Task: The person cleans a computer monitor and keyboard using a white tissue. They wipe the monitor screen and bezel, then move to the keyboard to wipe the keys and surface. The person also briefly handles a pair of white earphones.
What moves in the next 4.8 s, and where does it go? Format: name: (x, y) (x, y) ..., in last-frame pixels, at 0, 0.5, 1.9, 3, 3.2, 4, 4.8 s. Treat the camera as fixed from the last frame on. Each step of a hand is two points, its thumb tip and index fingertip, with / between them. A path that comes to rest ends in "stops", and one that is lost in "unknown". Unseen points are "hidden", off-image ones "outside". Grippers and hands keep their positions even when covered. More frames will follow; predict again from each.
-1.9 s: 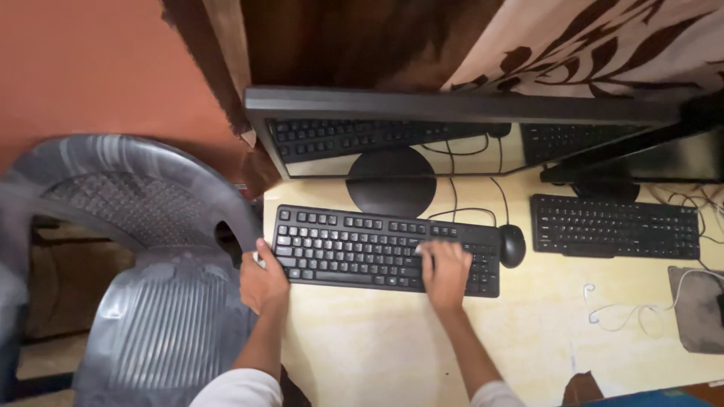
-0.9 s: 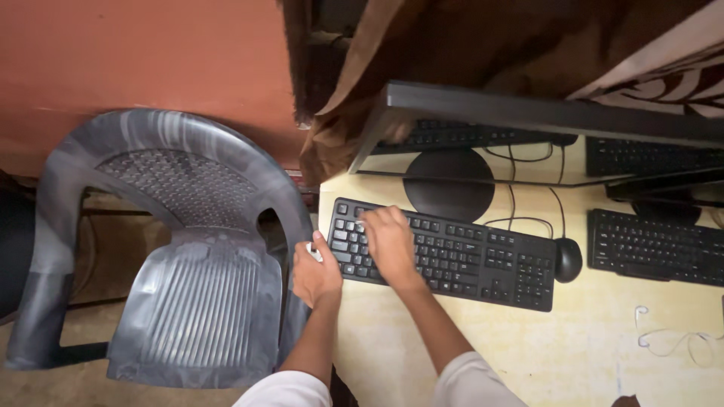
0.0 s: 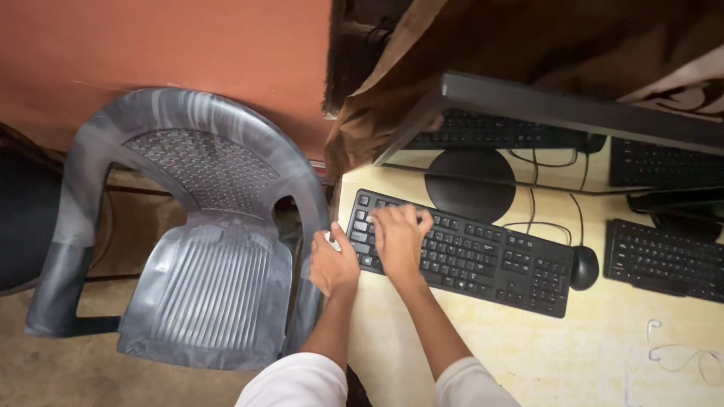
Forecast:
small white tissue wad: (370, 218) (468, 252) outside (400, 167) (427, 176) (708, 166) (407, 219)
folded white tissue piece: (333, 241) (319, 236) (470, 84) (486, 80) hidden hidden (521, 67)
left hand: (336, 225)/(328, 236) (325, 218)/(325, 229) (529, 75)/(452, 70) (541, 64)/(468, 88) (541, 70)/(468, 90) (530, 67)/(467, 86) (569, 57)/(525, 38)
right hand: (375, 221)/(373, 217) (473, 256)/(474, 254) outside (398, 167)/(399, 167) (425, 174)/(427, 177) (695, 161)/(688, 174) (405, 219)/(416, 224)

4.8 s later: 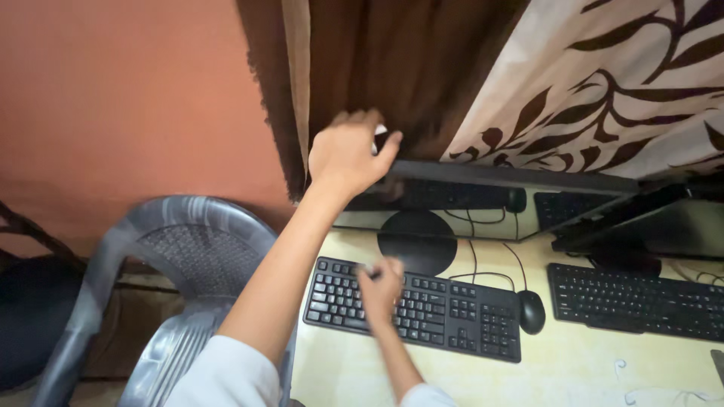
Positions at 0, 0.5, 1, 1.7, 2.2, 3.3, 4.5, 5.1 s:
small white tissue wad: (364, 269) (435, 299) (362, 300) (458, 331) (535, 301) (431, 320) (404, 326) (393, 300)
folded white tissue piece: (378, 138) (349, 285) hidden hidden hidden hidden hidden hidden
black wired mouse: (531, 312) (531, 312) (531, 312) (531, 312) (530, 315) (539, 296) stops
left hand: (399, 129)/(379, 122) (364, 309)/(352, 259) (335, 332)/(330, 261) (332, 330)/(327, 259) (324, 328)/(322, 259) (328, 329)/(325, 260) (335, 331)/(325, 264) (338, 331)/(325, 265)
right hand: (363, 269)/(373, 273) (436, 301)/(440, 298) (365, 314)/(363, 309) (466, 335)/(466, 334) (539, 300)/(537, 298) (428, 324)/(431, 320) (408, 327)/(408, 325) (394, 300)/(393, 300)

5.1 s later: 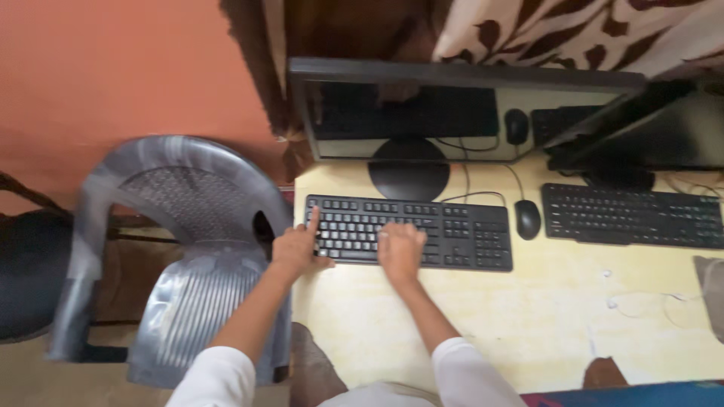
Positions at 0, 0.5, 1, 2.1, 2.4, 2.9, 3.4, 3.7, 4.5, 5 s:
small white tissue wad: (382, 235) (355, 213) hidden (485, 251) (439, 245) (441, 250) (488, 234) (491, 261) (529, 242) (531, 255)
black wired mouse: (527, 219) (527, 219) (527, 219) (527, 219) (527, 219) (527, 219) (527, 219) (527, 219) (520, 247) (519, 249)
left hand: (331, 268)/(313, 207) (332, 269)/(315, 206) (335, 268)/(316, 206) (348, 264)/(344, 205) (406, 268)/(409, 206) (402, 255)/(408, 201) (402, 271)/(407, 206) stops
right hand: (383, 235)/(383, 236) (355, 213)/(358, 213) (329, 219)/(328, 215) (477, 248)/(477, 245) (436, 244)/(437, 240) (441, 254)/(440, 251) (489, 232)/(493, 235) (494, 264)/(498, 264) (532, 243)/(535, 237) (530, 259)/(534, 257)

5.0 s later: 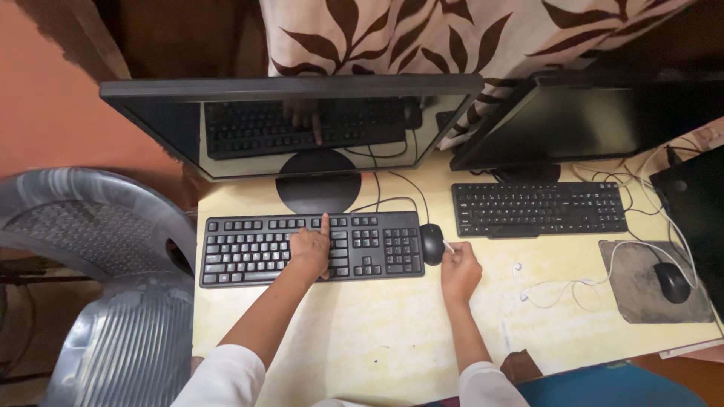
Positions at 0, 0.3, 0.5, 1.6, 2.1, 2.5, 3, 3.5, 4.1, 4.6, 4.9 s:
small white tissue wad: (448, 248) (446, 263) (444, 256) (387, 248) (286, 228) (237, 238) (226, 256) (218, 237) (223, 228) (255, 255) (275, 216)
black keyboard with raised keys: (313, 249) (313, 249) (314, 246) (326, 235) (331, 238) stops
left hand: (325, 281)/(323, 215) (324, 278)/(323, 213) (326, 280)/(323, 216) (207, 254)/(209, 264) (207, 260)/(211, 273) stops
right hand: (447, 251)/(451, 249) (445, 266)/(450, 264) (443, 259)/(447, 256) (388, 251)/(386, 243) (294, 234)/(288, 231) (249, 248)/(239, 245) (236, 272)/(225, 262) (222, 239)/(218, 232) (228, 227)/(226, 218) (262, 256)/(262, 248) (277, 217)/(280, 211)

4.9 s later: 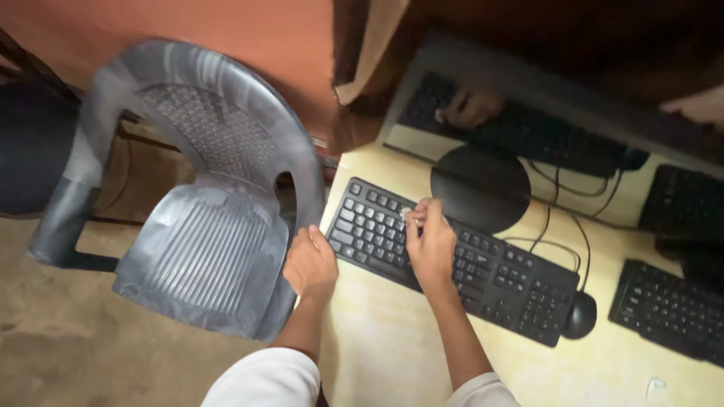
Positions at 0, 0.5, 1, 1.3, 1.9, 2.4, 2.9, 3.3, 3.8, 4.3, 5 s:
small white tissue wad: (408, 215) (448, 239) (485, 263) (491, 291) (540, 311) (559, 325) (534, 309) (536, 299) (571, 287) (551, 279) (373, 205)
right hand: (409, 217)/(417, 213) (452, 244)/(464, 235) (488, 267)/(502, 262) (492, 294)/(506, 289) (545, 312)/(557, 311) (557, 326)/(569, 324) (538, 314)/(543, 305) (536, 295)/(543, 287) (565, 280)/(579, 272) (554, 283)/(572, 276) (371, 198)/(380, 188)

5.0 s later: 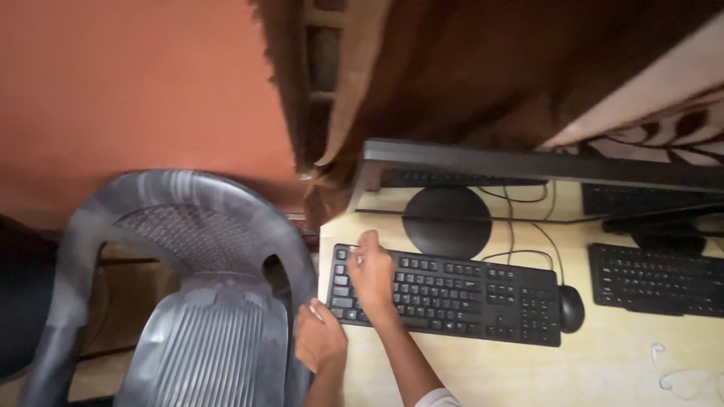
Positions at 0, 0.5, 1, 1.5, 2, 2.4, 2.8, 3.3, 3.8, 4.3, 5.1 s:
small white tissue wad: (358, 259) (345, 278) (332, 298) (389, 309) (473, 302) (409, 270) (399, 292) (515, 304) (470, 292) (514, 290) (527, 339)
left hand: (316, 299)/(314, 313) (319, 294)/(318, 310) (310, 295)/(315, 300) (313, 296)/(319, 304) (313, 295)/(317, 304) (315, 295)/(319, 305) (313, 294)/(316, 305) (308, 292)/(309, 301) (309, 295)/(311, 307) (305, 294)/(306, 308) (302, 292)/(305, 305)
right hand: (354, 253)/(360, 242) (326, 291)/(329, 287) (340, 302)/(332, 292) (389, 315)/(389, 310) (479, 306)/(479, 299) (413, 273)/(413, 267) (402, 296)/(399, 291) (521, 307)/(520, 301) (475, 296)/(476, 294) (520, 294)/(522, 291) (530, 344)/(532, 340)

